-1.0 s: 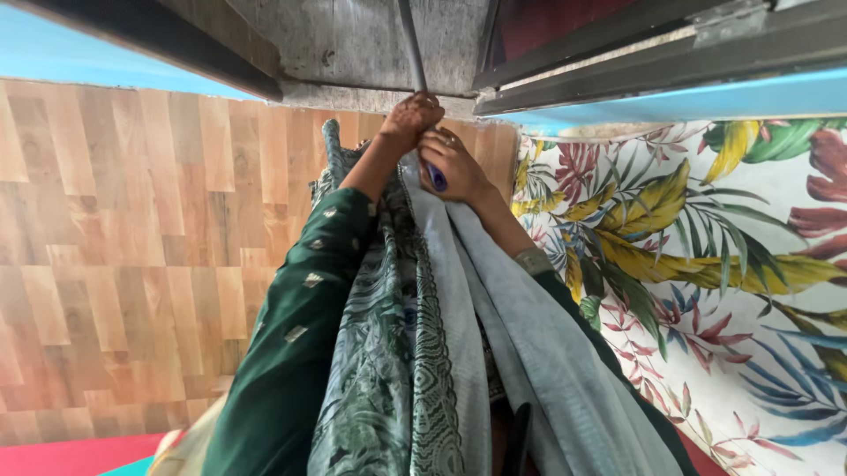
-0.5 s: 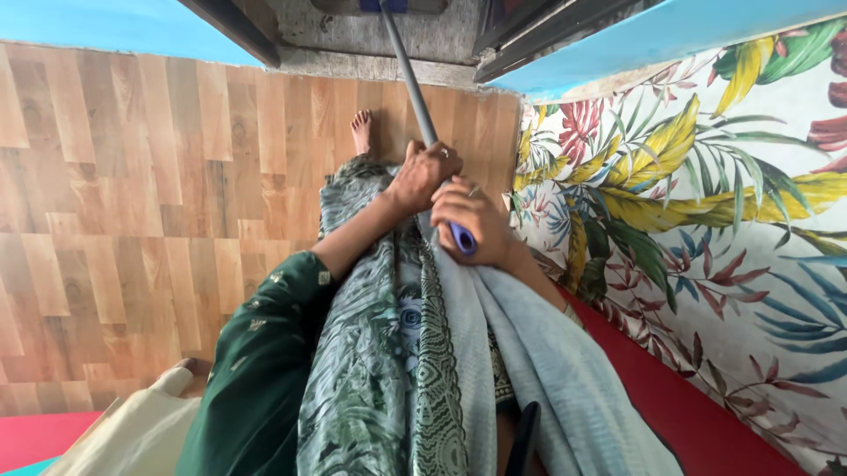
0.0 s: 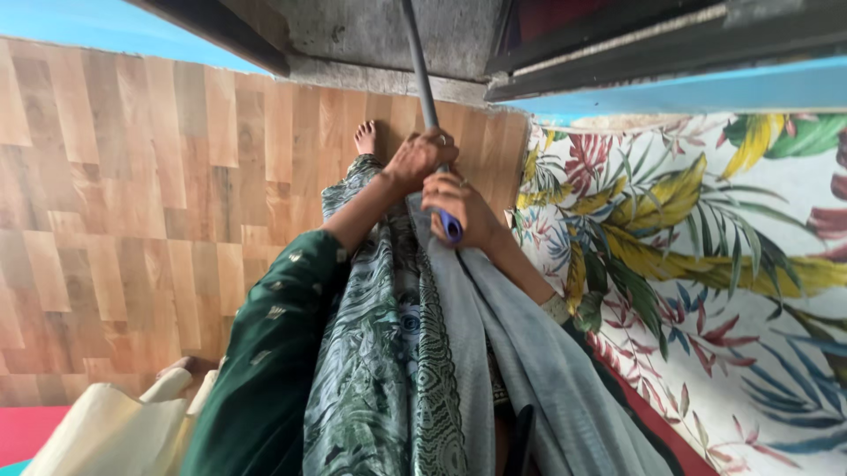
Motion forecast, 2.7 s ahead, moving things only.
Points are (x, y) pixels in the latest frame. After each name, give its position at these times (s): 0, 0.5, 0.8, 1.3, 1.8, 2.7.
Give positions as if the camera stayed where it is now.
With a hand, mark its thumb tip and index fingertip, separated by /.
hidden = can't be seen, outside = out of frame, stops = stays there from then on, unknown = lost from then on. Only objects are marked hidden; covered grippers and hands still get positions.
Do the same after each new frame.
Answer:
flat mop with grey handle and blue head: (425, 93) (428, 44) (439, 109) (436, 163) (403, 48) (427, 150)
left hand: (450, 169)/(451, 160) (435, 104)/(446, 91) (459, 174)/(463, 166) (474, 244)/(472, 234) (405, 119)/(418, 93) (468, 253)/(466, 236)
right hand: (435, 217)/(427, 206) (425, 161)/(424, 147) (453, 232)/(451, 221) (451, 309)/(450, 310) (401, 168)/(392, 152) (450, 293)/(449, 286)

